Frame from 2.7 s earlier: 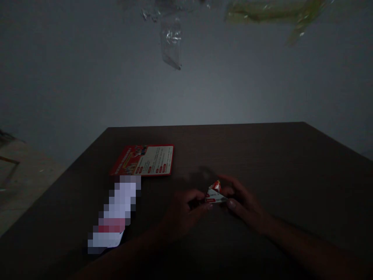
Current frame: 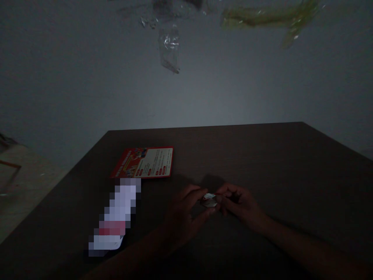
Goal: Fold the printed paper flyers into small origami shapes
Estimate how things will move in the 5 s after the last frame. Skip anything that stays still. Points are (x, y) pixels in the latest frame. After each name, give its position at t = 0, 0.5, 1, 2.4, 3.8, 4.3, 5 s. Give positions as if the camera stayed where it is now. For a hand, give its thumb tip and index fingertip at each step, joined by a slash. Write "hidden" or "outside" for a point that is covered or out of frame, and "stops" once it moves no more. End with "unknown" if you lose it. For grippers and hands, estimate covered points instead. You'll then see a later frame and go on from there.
folded red and white paper flyer: (210, 201) (212, 205) (214, 209) (214, 224) (216, 217) (213, 212) (210, 209)
left hand: (212, 210)/(210, 193) (209, 203)/(211, 200) (213, 209)/(213, 210) (218, 215)/(220, 229) (217, 212)/(211, 226) (220, 220)/(211, 232) (217, 215)/(210, 227)
right hand: (216, 197)/(216, 200) (214, 209)/(214, 209) (216, 213)/(218, 219) (220, 216)/(224, 236) (217, 210)/(230, 225) (217, 216)/(229, 228) (218, 211)/(225, 227)

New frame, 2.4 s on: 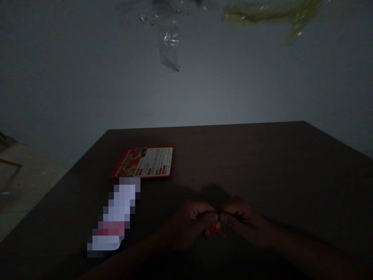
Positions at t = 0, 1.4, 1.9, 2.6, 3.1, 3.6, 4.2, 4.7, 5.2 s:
folded red and white paper flyer: (214, 226) (216, 219) (213, 214) (210, 211) (212, 209) (213, 206) (215, 200) (211, 205) (210, 207)
left hand: (218, 217)/(219, 231) (218, 214)/(211, 228) (220, 222)/(211, 234) (217, 217)/(210, 229) (210, 203)/(208, 223) (211, 201)/(210, 214) (209, 202)/(206, 219) (210, 200)/(210, 204) (208, 199)/(211, 206)
right hand: (220, 219)/(224, 238) (217, 212)/(230, 227) (217, 218)/(229, 230) (218, 213)/(225, 229) (216, 210)/(225, 223) (218, 208)/(228, 222) (222, 199)/(230, 217) (217, 206)/(226, 220) (215, 208)/(222, 220)

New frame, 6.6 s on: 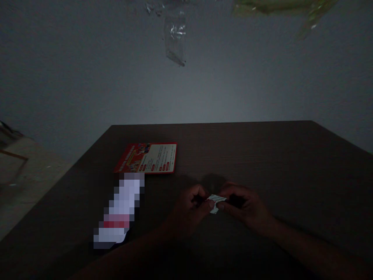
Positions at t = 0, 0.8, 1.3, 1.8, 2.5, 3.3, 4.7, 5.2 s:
folded red and white paper flyer: (216, 202) (217, 204) (221, 202) (222, 208) (223, 228) (218, 199) (211, 193) (211, 193)
left hand: (214, 202)/(208, 205) (220, 204)/(215, 208) (214, 202)/(221, 197) (217, 205)/(218, 210) (219, 210)/(217, 223) (201, 187)/(201, 196) (193, 193)/(200, 188) (206, 203)/(203, 196)
right hand: (219, 205)/(218, 202) (219, 210)/(219, 212) (226, 202)/(217, 184) (225, 195)/(219, 205) (220, 210)/(236, 226) (230, 187)/(228, 193) (229, 191)/(225, 190) (226, 200)/(220, 194)

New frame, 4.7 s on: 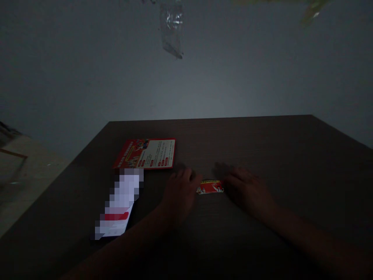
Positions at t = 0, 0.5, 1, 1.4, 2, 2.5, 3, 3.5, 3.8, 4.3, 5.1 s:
folded red and white paper flyer: (210, 187) (209, 187) (210, 188) (218, 199) (219, 202) (218, 207) (218, 206) (218, 205) (217, 207) (219, 205) (222, 195)
left hand: (192, 187)/(198, 182) (204, 197)/(202, 190) (204, 191)/(205, 190) (215, 202)/(215, 200) (213, 205)/(215, 203) (216, 208)/(217, 208) (216, 209)/(218, 208) (217, 208)/(217, 208) (217, 209)/(218, 210) (216, 208)/(218, 208) (205, 200)/(208, 200)
right hand: (227, 185)/(223, 183) (225, 193)/(218, 187) (222, 192)/(217, 190) (220, 202)/(218, 201) (220, 207)/(221, 207) (220, 210)/(220, 210) (220, 209)/(221, 210) (222, 209)/(218, 206) (222, 209)/(219, 209) (223, 209)/(219, 209) (231, 197)/(230, 199)

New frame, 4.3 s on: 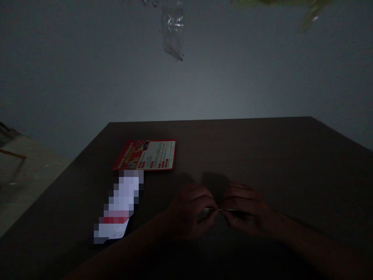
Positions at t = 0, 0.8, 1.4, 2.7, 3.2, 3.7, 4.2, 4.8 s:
folded red and white paper flyer: (219, 209) (222, 199) (221, 202) (215, 198) (219, 199) (220, 201) (217, 201) (213, 193)
left hand: (216, 212)/(218, 211) (205, 204)/(208, 204) (210, 204)/(214, 204) (207, 200)/(210, 196) (215, 211)/(216, 193) (211, 204)/(217, 195) (208, 204)/(215, 191) (205, 196)/(208, 188)
right hand: (224, 213)/(219, 213) (231, 201)/(230, 203) (228, 205)/(225, 205) (224, 198)/(223, 199) (224, 197)/(221, 191) (223, 201)/(219, 189) (222, 204)/(221, 187) (222, 208)/(220, 207)

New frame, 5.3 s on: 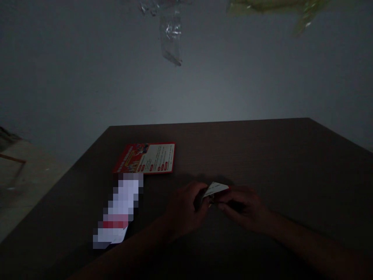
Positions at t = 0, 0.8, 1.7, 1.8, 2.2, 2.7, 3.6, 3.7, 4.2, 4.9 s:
folded red and white paper flyer: (214, 194) (212, 196) (209, 199) (209, 199) (205, 194) (217, 171) (219, 167) (219, 168) (209, 165) (209, 165)
left hand: (207, 201)/(210, 190) (209, 203)/(211, 184) (205, 195)/(205, 177) (205, 194)/(205, 176) (201, 189)/(203, 177) (205, 190)/(198, 170) (209, 199)/(209, 182) (208, 200)/(210, 183) (208, 203)/(211, 184) (207, 210)/(203, 213)
right hand: (221, 207)/(218, 206) (221, 203)/(215, 200) (217, 221)/(213, 212) (217, 222)/(211, 211) (214, 234)/(206, 215) (223, 191)/(219, 186) (223, 185)/(230, 187) (222, 188)/(231, 191) (218, 205)/(227, 208) (200, 181)/(214, 187)

